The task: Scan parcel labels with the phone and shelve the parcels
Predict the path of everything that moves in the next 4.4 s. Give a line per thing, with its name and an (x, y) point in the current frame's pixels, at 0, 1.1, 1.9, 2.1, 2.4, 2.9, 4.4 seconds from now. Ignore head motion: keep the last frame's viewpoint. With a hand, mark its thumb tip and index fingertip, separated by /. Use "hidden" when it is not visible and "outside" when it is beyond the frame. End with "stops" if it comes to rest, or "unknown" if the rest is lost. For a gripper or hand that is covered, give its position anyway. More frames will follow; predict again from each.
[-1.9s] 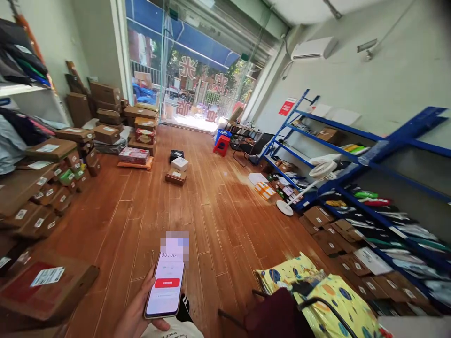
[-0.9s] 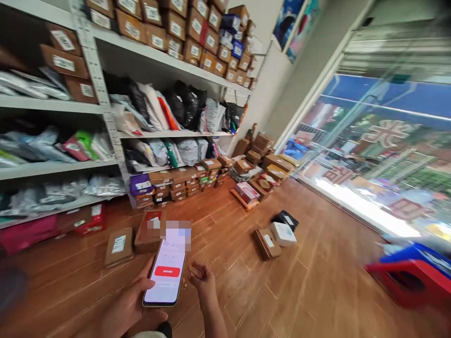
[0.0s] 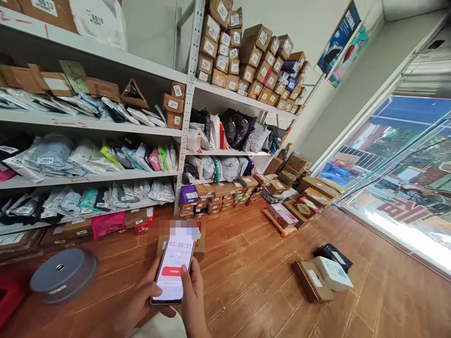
smartphone: (174, 266) (107, 256) (103, 258) (107, 258) (108, 260) (105, 260) (100, 260)
left hand: (163, 288)/(162, 253) (86, 273)/(104, 247) (82, 272)/(102, 248) (82, 273)/(103, 249) (83, 278)/(106, 250) (80, 277)/(104, 250) (87, 266)/(98, 251)
right hand: (187, 265)/(180, 255) (109, 249)/(113, 241) (108, 246)/(109, 241) (102, 253)/(113, 237) (109, 245)/(118, 236) (101, 255)/(110, 244) (79, 285)/(99, 247)

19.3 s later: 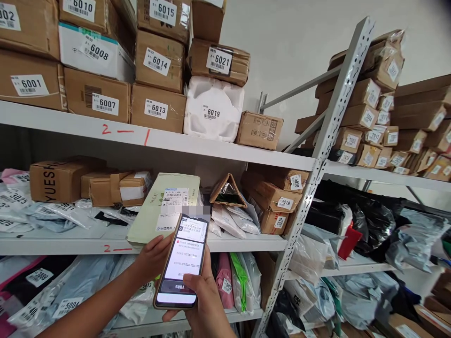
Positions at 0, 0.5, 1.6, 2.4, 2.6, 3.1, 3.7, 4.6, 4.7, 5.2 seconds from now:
smartphone: (183, 260) (185, 263) (196, 274) (196, 274) stops
left hand: (172, 252)/(180, 253) (174, 252)/(184, 251) (181, 249)/(188, 246) (180, 250)/(190, 246) stops
right hand: (183, 274)/(195, 237) (184, 302)/(198, 240) (190, 305)/(212, 255) (190, 305)/(212, 252) (190, 309)/(214, 250) (190, 306)/(211, 249) (191, 301)/(211, 249) (193, 296)/(211, 248) stops

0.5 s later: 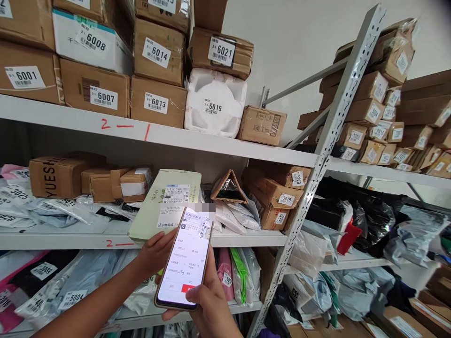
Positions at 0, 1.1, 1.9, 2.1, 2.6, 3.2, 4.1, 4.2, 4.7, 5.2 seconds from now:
smartphone: (187, 258) (197, 269) stops
right hand: (186, 296)/(199, 236) (192, 299)/(213, 251) (192, 299)/(213, 247) (192, 303)/(215, 245) (192, 300)/(212, 244) (194, 295)/(212, 244) (195, 291)/(212, 243) (194, 290)/(210, 242) (195, 292)/(211, 243) (194, 294)/(210, 244)

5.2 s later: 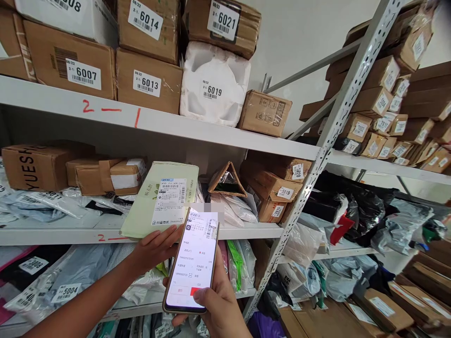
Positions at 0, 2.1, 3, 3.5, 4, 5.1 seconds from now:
smartphone: (193, 261) (215, 336) (229, 308) (227, 311) (228, 311) (225, 315)
left hand: (177, 241)/(188, 237) (183, 239)/(193, 240) stops
right hand: (190, 292)/(207, 238) (230, 288)/(214, 298) (230, 335)/(232, 285) (233, 332)/(236, 281) (227, 320)/(236, 283) (237, 336)/(234, 292)

